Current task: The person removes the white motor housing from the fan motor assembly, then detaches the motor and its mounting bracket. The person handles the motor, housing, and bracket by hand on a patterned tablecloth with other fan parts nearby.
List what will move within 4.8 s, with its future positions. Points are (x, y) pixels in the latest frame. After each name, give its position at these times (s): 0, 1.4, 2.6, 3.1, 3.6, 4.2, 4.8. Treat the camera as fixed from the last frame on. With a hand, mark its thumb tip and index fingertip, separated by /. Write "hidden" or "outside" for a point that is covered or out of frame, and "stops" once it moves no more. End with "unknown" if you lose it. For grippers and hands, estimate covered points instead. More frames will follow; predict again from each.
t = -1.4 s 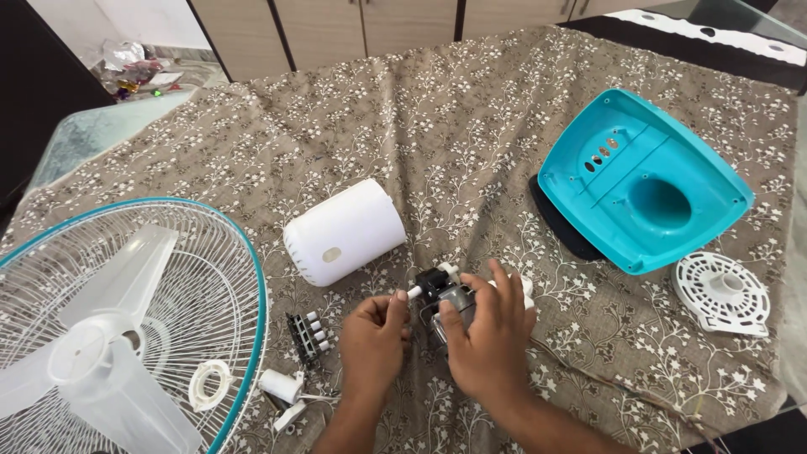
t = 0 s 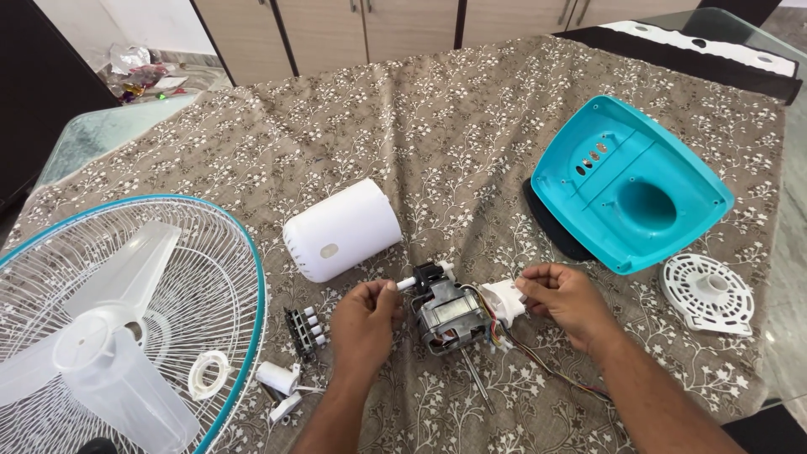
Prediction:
grey fan motor with white bracket: (450, 315) (450, 316) (450, 320) (451, 319) (465, 313) (483, 313) (481, 316)
left hand: (391, 291)/(395, 293) (397, 299)/(391, 292) (389, 287)/(399, 309) (396, 291)/(399, 292) (387, 302)/(398, 314) (435, 328)/(420, 321) (472, 357)/(454, 324)
right hand: (522, 284)/(523, 278) (517, 280)/(518, 278) (483, 394)/(487, 388) (486, 394)/(485, 398) (527, 343)/(531, 349) (534, 283)/(541, 269) (501, 383)/(509, 374)

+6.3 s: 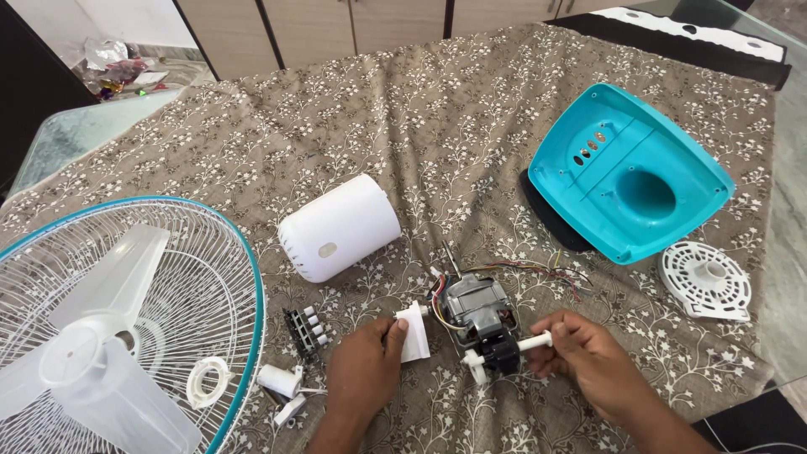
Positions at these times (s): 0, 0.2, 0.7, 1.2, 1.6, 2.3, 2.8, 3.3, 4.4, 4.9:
grey fan motor with white bracket: (477, 306) (478, 309) (476, 309) (480, 311) (483, 304) (490, 317) (493, 315) (490, 308) (490, 309) (484, 314)
left hand: (402, 322)/(392, 340) (402, 321)/(392, 338) (405, 325)/(393, 341) (413, 327)/(400, 335) (415, 320)/(403, 345) (418, 335)/(402, 312) (419, 328)/(408, 309) (418, 315)/(404, 298) (434, 363)/(406, 337) (423, 355)/(407, 327)
right hand: (552, 328)/(534, 330) (548, 339)/(537, 337) (543, 348)/(537, 341) (546, 324)/(541, 357) (544, 319)/(541, 343) (545, 361)/(549, 356) (546, 338)/(542, 365) (540, 361)/(547, 355) (558, 339)/(554, 321) (538, 350)/(530, 332)

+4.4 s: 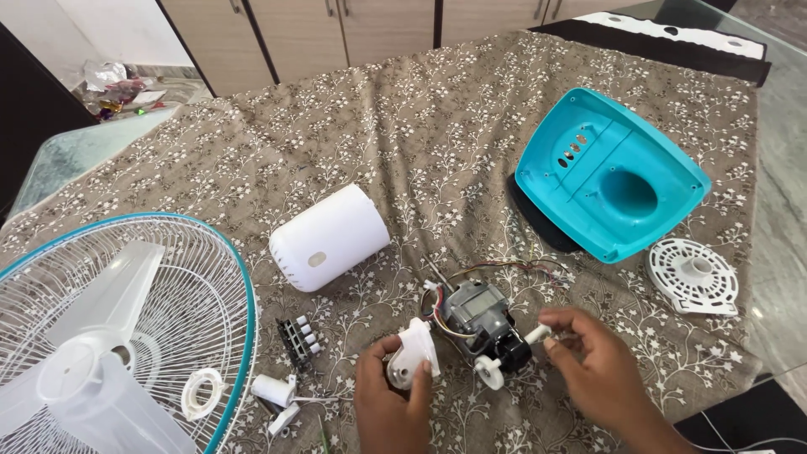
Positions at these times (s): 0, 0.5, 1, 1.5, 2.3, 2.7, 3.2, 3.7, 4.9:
left hand: (424, 368)/(396, 343) (413, 360)/(397, 333) (473, 381)/(464, 318) (474, 376)/(472, 310) (451, 374)/(440, 296) (388, 353)/(380, 324) (388, 350)/(382, 330) (388, 351)/(387, 331) (411, 376)/(387, 327)
right hand: (546, 341)/(542, 323) (525, 351)/(518, 334) (509, 389)/(515, 341) (499, 393)/(513, 349) (543, 348)/(545, 354) (547, 363)/(547, 352) (536, 338)/(545, 373) (523, 376)/(521, 357) (522, 362)/(525, 356)

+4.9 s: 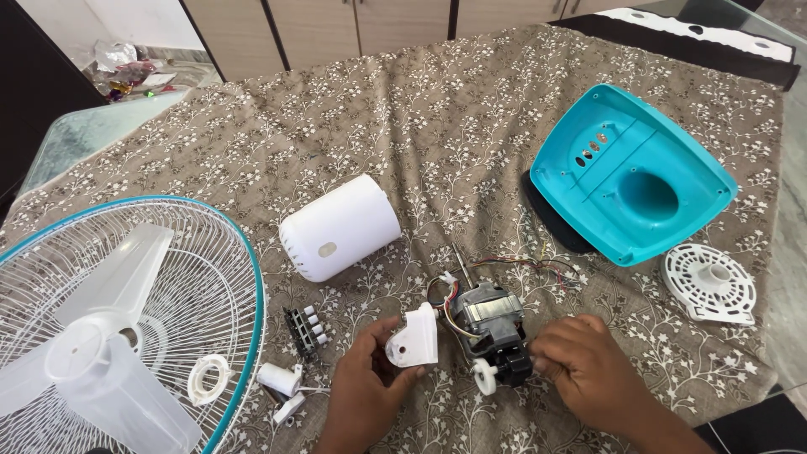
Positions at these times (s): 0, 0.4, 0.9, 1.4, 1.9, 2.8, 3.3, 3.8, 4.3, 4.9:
right hand: (534, 363)/(537, 357) (531, 367)/(534, 355) (531, 370)/(533, 358) (527, 369)/(533, 361) (525, 373)/(531, 361) (539, 374)/(539, 345) (549, 362)/(544, 353) (549, 371)/(549, 349) (551, 358)/(540, 351) (551, 362)/(539, 356)

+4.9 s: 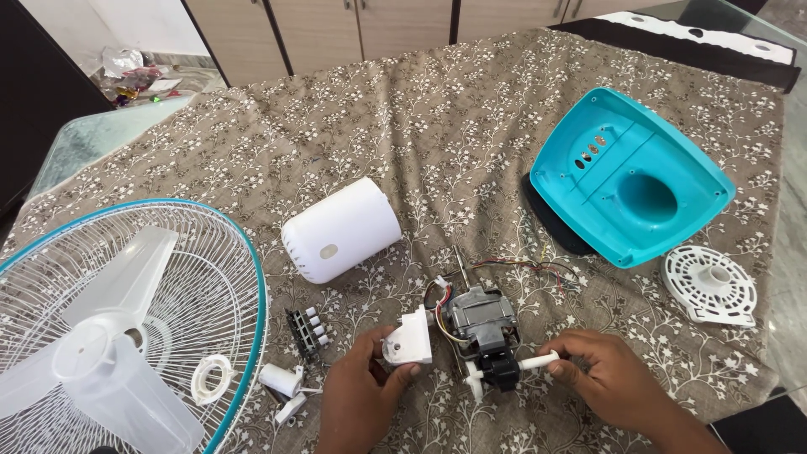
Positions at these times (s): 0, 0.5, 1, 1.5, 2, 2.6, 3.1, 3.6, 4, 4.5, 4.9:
left hand: (420, 367)/(389, 330) (419, 367)/(390, 330) (419, 368)/(390, 328) (439, 374)/(405, 326) (499, 390)/(472, 326) (509, 376)/(471, 323) (514, 374)/(476, 325) (483, 390)/(451, 310) (434, 395)/(395, 331) (424, 395)/(398, 332) (418, 368)/(392, 327)
right hand: (549, 364)/(538, 358) (539, 368)/(540, 358) (539, 368)/(539, 361) (540, 352)/(542, 361) (555, 331)/(544, 329) (555, 338)/(536, 321) (556, 340)/(553, 319) (549, 344)/(552, 322) (545, 343)/(546, 318) (536, 349)/(539, 338) (531, 360)/(529, 354)

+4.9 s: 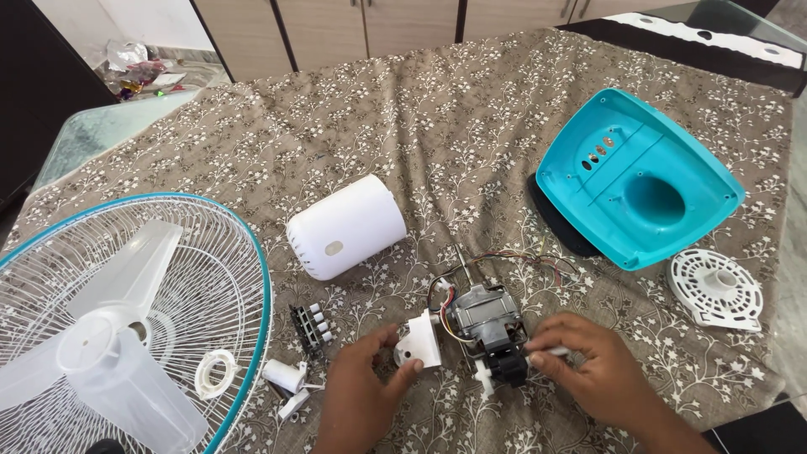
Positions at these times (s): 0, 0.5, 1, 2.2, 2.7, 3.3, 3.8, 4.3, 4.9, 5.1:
grey fan motor with white bracket: (487, 317) (486, 316) (487, 316) (486, 331) (482, 331) (486, 331) (500, 328) (515, 320) (484, 313) (486, 318)
white cylindrical motor housing: (345, 227) (345, 227) (345, 227) (345, 227) (363, 236) (372, 242) (371, 248) (365, 232) stops
left hand: (422, 367)/(396, 325) (417, 371)/(397, 328) (416, 368)/(395, 325) (374, 280)/(298, 231) (370, 281)/(316, 231) (370, 293)/(327, 236) (375, 295)/(322, 239) (489, 341)/(484, 318) (491, 355)/(441, 292) (500, 359)/(450, 290)
right hand: (535, 360)/(533, 354) (526, 369)/(531, 356) (528, 373)/(532, 358) (497, 335)/(488, 308) (488, 309)/(490, 301) (467, 275)/(465, 287) (550, 265)/(534, 280) (587, 282)/(562, 295) (532, 303)/(532, 268) (510, 313)/(501, 285)

